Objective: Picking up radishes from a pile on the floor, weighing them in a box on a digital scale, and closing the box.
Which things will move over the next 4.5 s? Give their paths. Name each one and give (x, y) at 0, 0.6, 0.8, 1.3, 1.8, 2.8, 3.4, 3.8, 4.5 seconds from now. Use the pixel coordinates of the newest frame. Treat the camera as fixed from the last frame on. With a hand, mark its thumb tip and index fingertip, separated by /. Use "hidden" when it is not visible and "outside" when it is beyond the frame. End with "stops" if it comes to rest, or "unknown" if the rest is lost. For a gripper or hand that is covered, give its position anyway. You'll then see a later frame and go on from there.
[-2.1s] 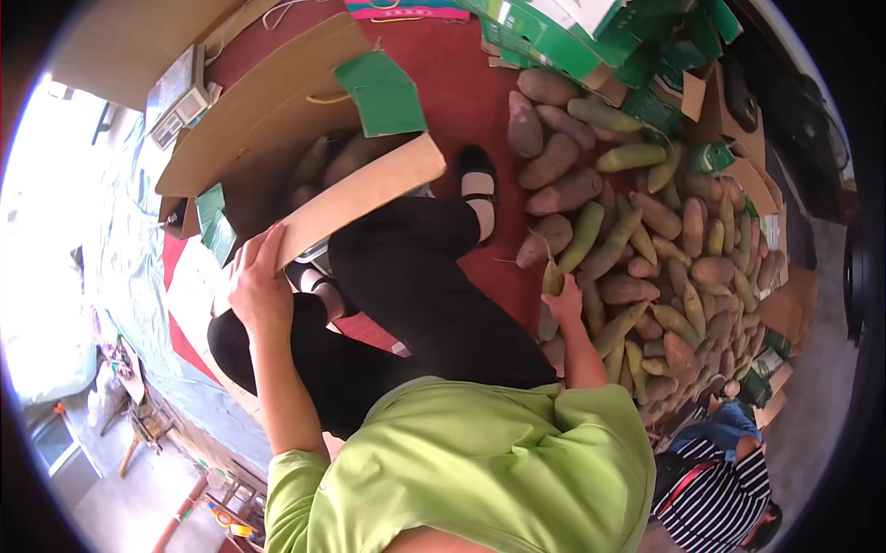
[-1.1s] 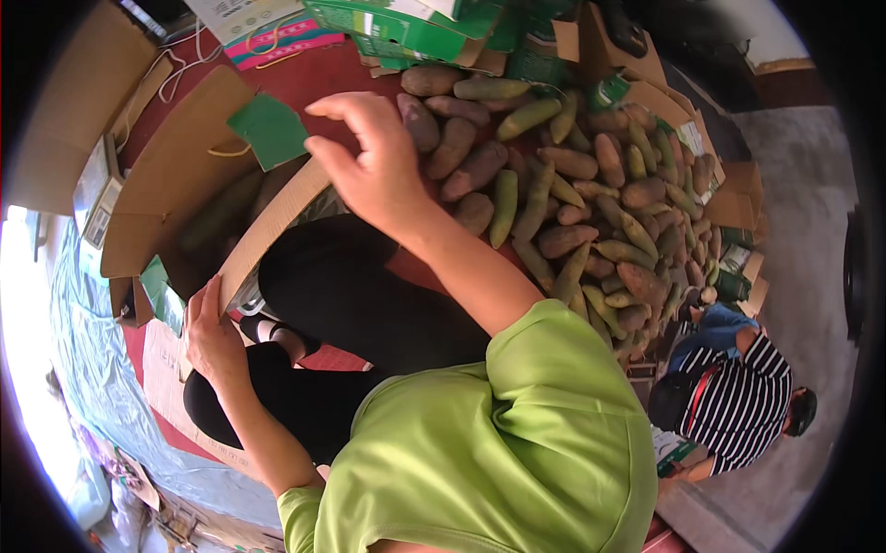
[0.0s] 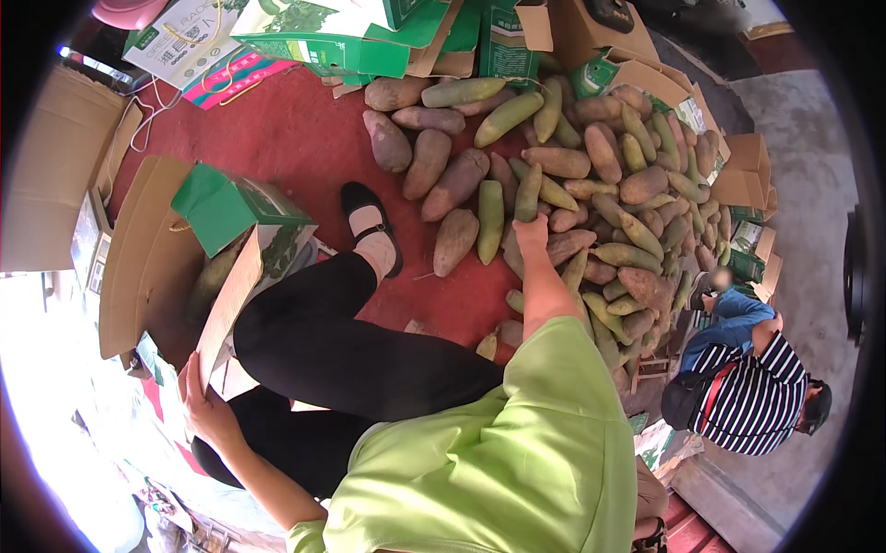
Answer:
tapered pale green radish: (527, 194) (513, 212) (552, 193) (481, 170) (196, 147) (201, 261) stops
left hand: (200, 382)/(192, 354) (202, 381)/(193, 350) (203, 379)/(194, 348) (208, 381)/(199, 349) (210, 373)/(202, 352) (196, 375)/(189, 360) (181, 381)/(171, 369) (167, 394)/(160, 378) (170, 395)/(164, 381)
right hand: (514, 221)/(537, 215) (499, 238)/(515, 230) (525, 219)/(538, 212) (473, 214)/(487, 188) (247, 219)/(211, 147) (374, 208)/(372, 192) (489, 265)/(492, 258) (481, 254)/(491, 247) (478, 238)/(493, 235)

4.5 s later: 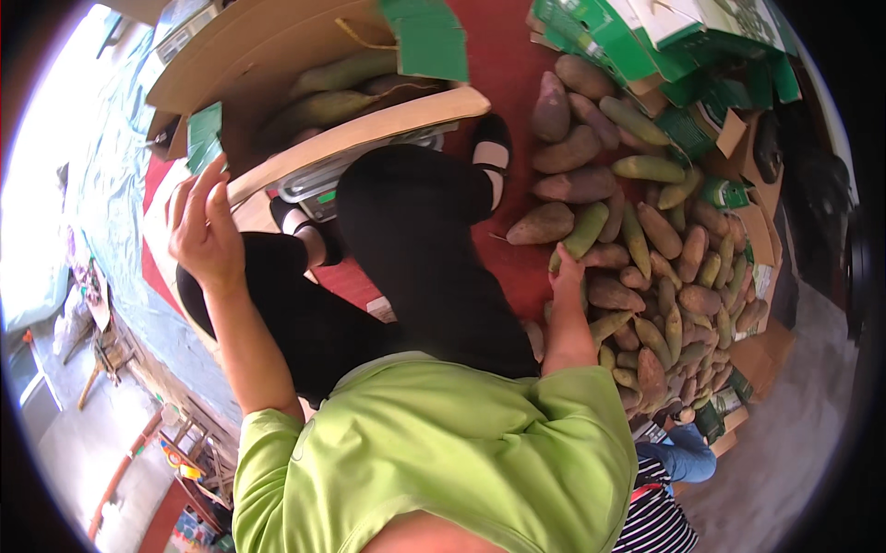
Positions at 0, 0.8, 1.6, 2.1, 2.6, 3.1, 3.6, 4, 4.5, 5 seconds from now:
cardboard radish box with green side flaps: (316, 90) (316, 90) (316, 90) (316, 90) (316, 90) (317, 96) (274, 99) (152, 248) (217, 389) (262, 415)
left hand: (217, 180)/(220, 159) (238, 172)/(228, 161) (208, 179)/(209, 167) (123, 197)/(137, 169) (195, 127)/(219, 138) (200, 116)/(228, 138) (147, 149)/(180, 146) (121, 295)/(144, 276) (205, 424)/(221, 415) (250, 454)/(254, 453)
right hand: (562, 242)/(571, 249) (586, 241)/(576, 239) (594, 236)/(585, 234) (589, 184)/(590, 171) (487, 29)/(479, 26) (481, 37)/(469, 33) outside (207, 66)/(207, 60) (262, 312)/(258, 305) (230, 324)/(221, 323)

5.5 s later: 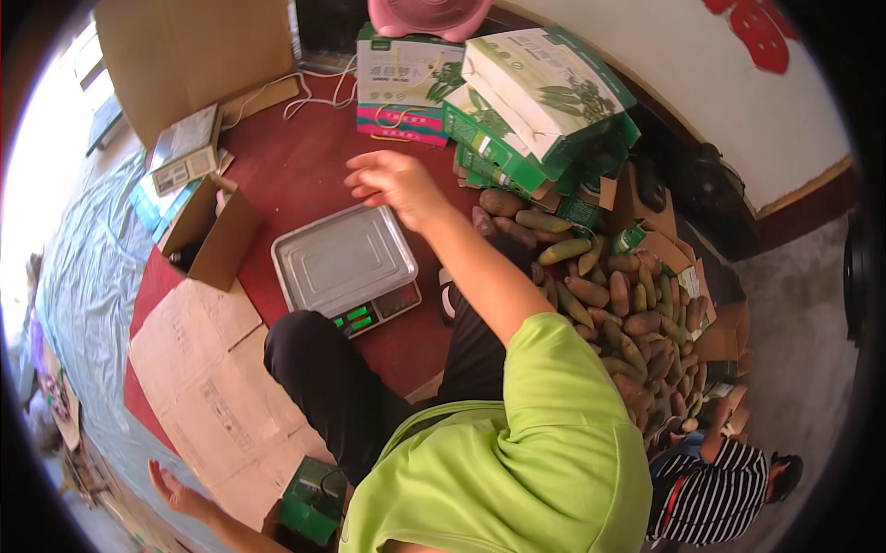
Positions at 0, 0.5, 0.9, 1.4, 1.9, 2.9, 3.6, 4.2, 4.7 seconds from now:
green and white radish box with brown side flaps: (547, 90) (547, 90) (547, 90) (537, 84) (534, 95) (532, 80) (285, 217) (312, 225) (321, 223)
left hand: (159, 471)/(150, 461) (321, 260)/(323, 243) (345, 263)/(349, 247) (344, 265)/(347, 251) (352, 264)/(356, 251) (350, 267)/(351, 255) (357, 301)/(348, 269) (320, 261)/(313, 227) (303, 264)/(302, 253)
right hand: (363, 173)/(353, 166) (549, 178)/(551, 171) (533, 154)/(540, 154) (580, 109)/(579, 104) (617, 106)/(641, 108) (586, 13)/outside (378, 188)/(361, 194) (430, 211)/(416, 218) (430, 223)/(417, 228)

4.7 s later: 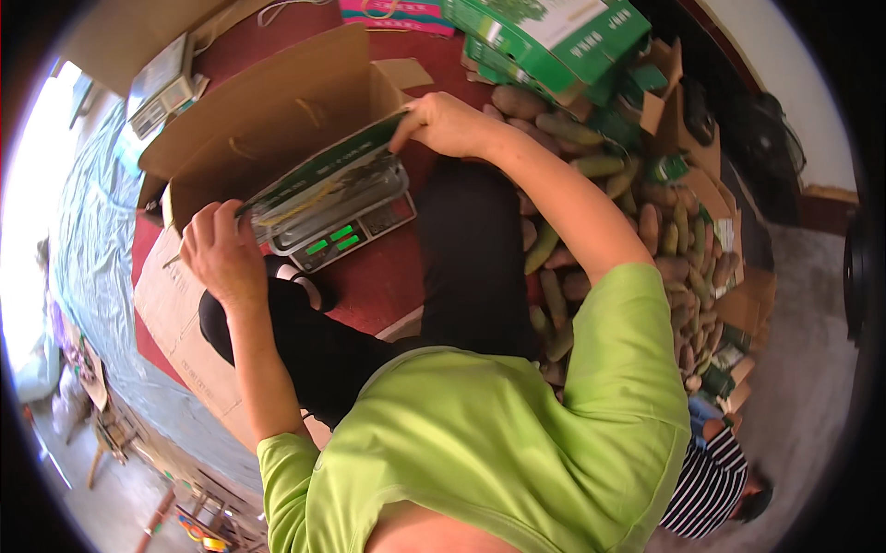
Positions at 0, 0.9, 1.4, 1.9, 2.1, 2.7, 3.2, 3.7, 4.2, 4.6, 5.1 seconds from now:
plump green radish: hidden (601, 292) (601, 292) (601, 292) (586, 279) (547, 141) (307, 131) hidden hidden hidden hidden
left hand: (245, 213)/(239, 202) (251, 220)/(248, 200) (245, 237)/(257, 197) (256, 238)/(266, 200) (264, 230)/(271, 199) (273, 223)/(273, 197) (271, 223)/(275, 195) (259, 221)/(267, 191) (260, 227)/(269, 191) (264, 226)/(270, 193) (272, 223)/(272, 195)
right hand: (413, 136)/(396, 144) (492, 234)/(485, 225) (513, 286)/(508, 282) (569, 290)/(565, 274) (574, 290)/(571, 269) (587, 143)/(605, 113) (314, 115)/(315, 77) (464, 103)/(464, 88) (542, 271)/(549, 254) (541, 285)/(540, 271) (540, 290)/(540, 272)

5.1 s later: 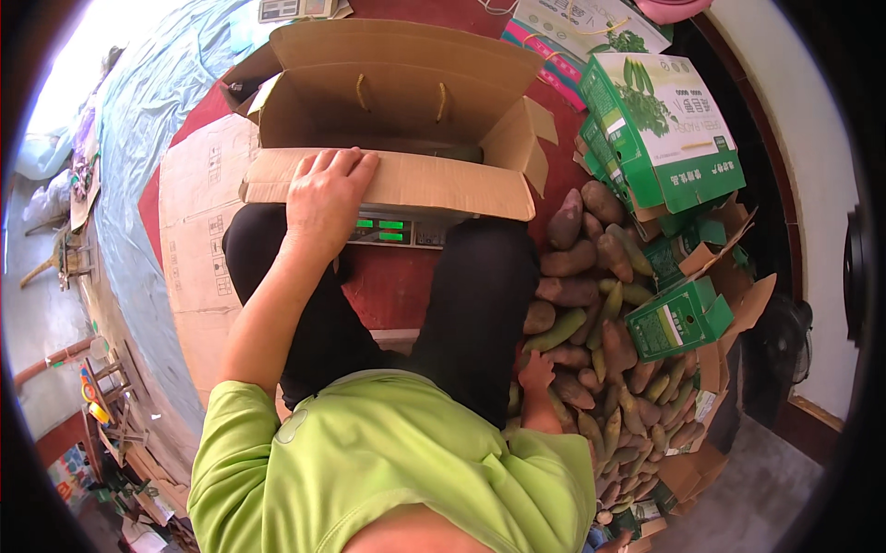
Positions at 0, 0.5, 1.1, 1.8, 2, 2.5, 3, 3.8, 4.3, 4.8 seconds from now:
long bright green radish: (555, 332) (555, 332) (555, 332) (555, 332) (555, 332) (555, 332) (555, 332) (554, 337) (565, 332) (557, 153)
thick green radish with pale tip: hidden (569, 356) (626, 154) (434, 136) stops
left hand: (356, 179)/(372, 154) (360, 182)/(375, 155) (368, 180)/(373, 159) (366, 178)/(371, 163) (354, 169)/(370, 153) (334, 176)/(367, 147) (321, 175)/(364, 143) (347, 175)/(375, 151) (361, 176)/(377, 154) (366, 176)/(378, 155)
right hand: (527, 371)/(535, 355) (563, 364)/(585, 346) (661, 191)/(701, 155) (529, 112)/(534, 101) (601, 193)/(604, 184) (538, 336)/(541, 332) (520, 347)/(521, 347) (542, 338)/(539, 347) (573, 343)/(562, 345) (608, 195)/(594, 184)

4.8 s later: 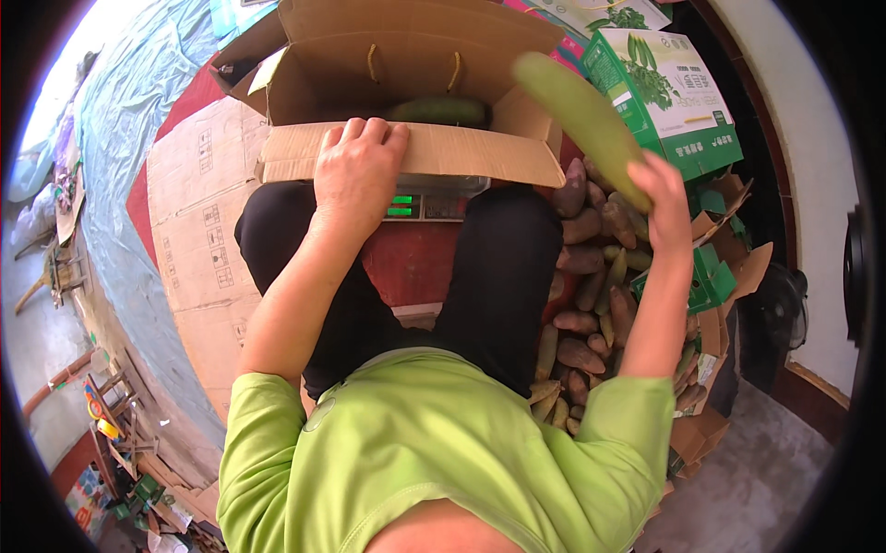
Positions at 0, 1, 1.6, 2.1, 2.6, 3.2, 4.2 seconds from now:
long bright green radish: (584, 127) hidden hidden hidden (401, 118) (401, 118) hidden
long purplish-brown radish: (620, 315) (620, 315) (620, 315) (620, 315) (615, 312) (624, 292) (388, 87)
left hand: (388, 151)/(399, 129) (357, 149)/(395, 120) (352, 141)/(390, 116) (346, 151)/(391, 117) (359, 157)/(394, 125) (380, 161)/(402, 130) (383, 151)/(400, 132)
right hand: (632, 168)/(614, 157) (620, 234)/(618, 225) (510, 330)/(513, 326) (608, 306)/(619, 289) (603, 308)/(612, 298) (615, 291)/(637, 278) (498, 59)/(500, 46)

